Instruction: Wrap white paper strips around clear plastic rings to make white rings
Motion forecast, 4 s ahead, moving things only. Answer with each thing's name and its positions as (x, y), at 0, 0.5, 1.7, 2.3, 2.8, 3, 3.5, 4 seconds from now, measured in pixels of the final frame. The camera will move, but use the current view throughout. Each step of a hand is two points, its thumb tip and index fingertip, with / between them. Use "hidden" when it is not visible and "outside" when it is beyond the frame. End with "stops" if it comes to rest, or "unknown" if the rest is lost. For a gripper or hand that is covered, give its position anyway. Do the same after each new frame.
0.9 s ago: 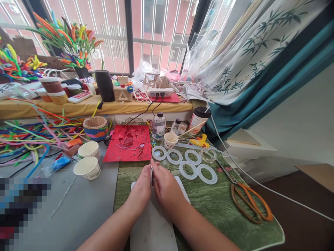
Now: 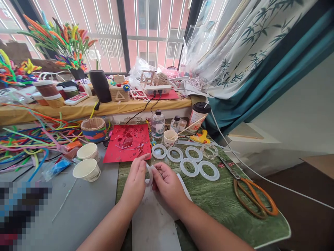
clear plastic ring: (148, 176) (144, 183) (140, 181) (135, 179) (143, 183) (134, 178) (134, 176) (142, 183)
small white paper strip: (149, 169) (147, 175) (154, 171) (140, 183) (144, 175) (139, 188) (137, 188) (143, 175)
left hand: (145, 160)/(150, 158) (144, 161)/(142, 173) (140, 156)/(139, 172) (133, 154)/(133, 168) (140, 157)/(140, 172) (131, 153)/(133, 168) (131, 153)/(132, 167) (137, 155)/(137, 170)
right hand: (153, 167)/(150, 169) (150, 181)/(144, 181) (155, 179)/(150, 174) (146, 190)/(138, 185) (147, 184)/(141, 183) (146, 190)/(139, 186) (145, 194)/(135, 191) (146, 187)/(138, 184)

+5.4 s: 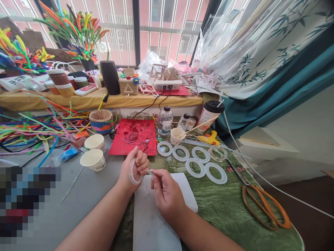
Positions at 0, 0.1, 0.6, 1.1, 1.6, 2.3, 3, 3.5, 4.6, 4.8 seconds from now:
clear plastic ring: (136, 172) (137, 173) (157, 164) (159, 168) (157, 163) (161, 170) (154, 178) (154, 180) stops
small white paper strip: (150, 172) (151, 172) (169, 158) (168, 159) (176, 156) (163, 165) (160, 175) (160, 180) (161, 178) (163, 177)
left hand: (140, 146)/(136, 163) (142, 149)/(138, 165) (153, 157)/(157, 153) (160, 160)/(163, 163) (152, 159)/(156, 151) (165, 174)/(165, 153) (156, 162)/(154, 163) (154, 161)/(154, 167) (159, 163)/(149, 175) (158, 163)/(152, 174)
right hand: (155, 178)/(150, 174) (155, 177)/(150, 174) (171, 158)/(168, 157) (170, 160)/(166, 156) (178, 159)/(174, 155) (160, 168)/(161, 172) (158, 167)/(157, 174) (156, 168)/(156, 178) (155, 171)/(157, 178) (158, 168)/(162, 177)

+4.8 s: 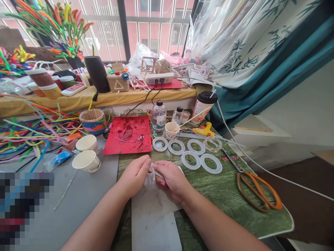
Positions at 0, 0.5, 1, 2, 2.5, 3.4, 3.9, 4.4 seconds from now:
clear plastic ring: (149, 177) (150, 177) (149, 177) (134, 171) (136, 171) (161, 162) (164, 164) (160, 159)
small white paper strip: (157, 173) (152, 170) (149, 171) (148, 173) (148, 169) (170, 149) (174, 146) (172, 146)
left hand: (152, 159)/(147, 171) (151, 160)/(147, 170) (151, 160)/(148, 169) (136, 150)/(137, 164) (138, 155)/(139, 160) (157, 157)/(158, 150) (164, 169)/(166, 160) (157, 162)/(156, 155)
right hand: (151, 164)/(156, 172) (153, 165)/(151, 171) (151, 165)/(151, 173) (148, 175)/(142, 175) (148, 169)/(145, 171) (169, 149)/(167, 150) (172, 147)/(170, 148) (172, 146)/(169, 148)

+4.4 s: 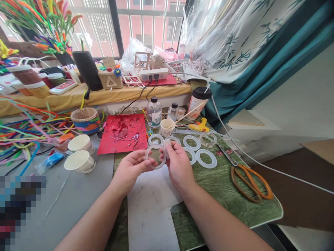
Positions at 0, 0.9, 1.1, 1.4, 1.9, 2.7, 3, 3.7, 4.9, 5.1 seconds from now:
clear plastic ring: (156, 157) (143, 164) (138, 156) (136, 156) (173, 206) (166, 202) (164, 201) (147, 168) (141, 163) (145, 165)
small white paper strip: (166, 144) (157, 154) (163, 152) (190, 167) (197, 195) stops
large orange-handled scissors: (241, 171) (241, 171) (241, 171) (241, 171) (234, 167) (248, 187) (279, 190) (207, 193) (193, 171) (180, 172)
left hand: (152, 160)/(151, 153) (147, 154)/(149, 151) (139, 147)/(138, 138) (131, 146)/(140, 138) (175, 200)/(185, 205) (176, 208)/(182, 208) (176, 207)/(181, 209) (139, 152)/(155, 155) (151, 161)/(149, 157) (149, 159)/(152, 161)
right hand: (166, 143)/(164, 145) (152, 153)/(150, 153) (158, 153)/(154, 152) (193, 170)/(181, 164) (242, 181)/(242, 169) (262, 209)/(264, 206) (251, 197)/(259, 200) (192, 201)/(202, 199) (174, 177)/(178, 169) (174, 176)/(182, 174)

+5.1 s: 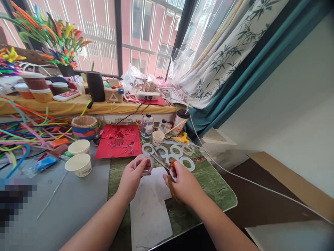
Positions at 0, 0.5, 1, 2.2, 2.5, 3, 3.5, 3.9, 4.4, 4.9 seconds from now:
clear plastic ring: (144, 164) (144, 165) (144, 165) (146, 167) (146, 166) (157, 184) (153, 180) (153, 179) (152, 177) (151, 176)
large orange-handled scissors: (170, 172) (167, 173) (168, 171) (175, 171) (184, 175) (183, 170) (178, 172) (174, 174) (168, 173) (176, 168)
left hand: (148, 158)/(149, 162) (153, 163)/(151, 165) (155, 165)/(153, 165) (155, 167)/(154, 168) (147, 158)/(150, 153) (165, 189)/(165, 184) (161, 179)/(164, 179) (160, 179)/(162, 179) (159, 177)/(161, 177) (156, 173)/(156, 174)
right hand: (165, 175)/(171, 173) (162, 175)/(171, 174) (165, 174)/(173, 174) (166, 171)/(177, 174) (177, 169)/(175, 182) (171, 165)/(165, 173) (167, 167)/(163, 167) (167, 171)/(162, 166) (159, 172)/(158, 165) (167, 164)/(161, 161)

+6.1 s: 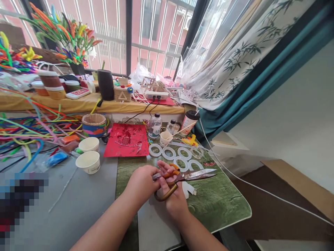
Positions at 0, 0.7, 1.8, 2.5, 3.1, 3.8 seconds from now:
large orange-handled scissors: (176, 181) (166, 188) (173, 165) stops
right hand: (160, 176)/(162, 165) (151, 184)/(157, 178) (166, 166)/(161, 163) stops

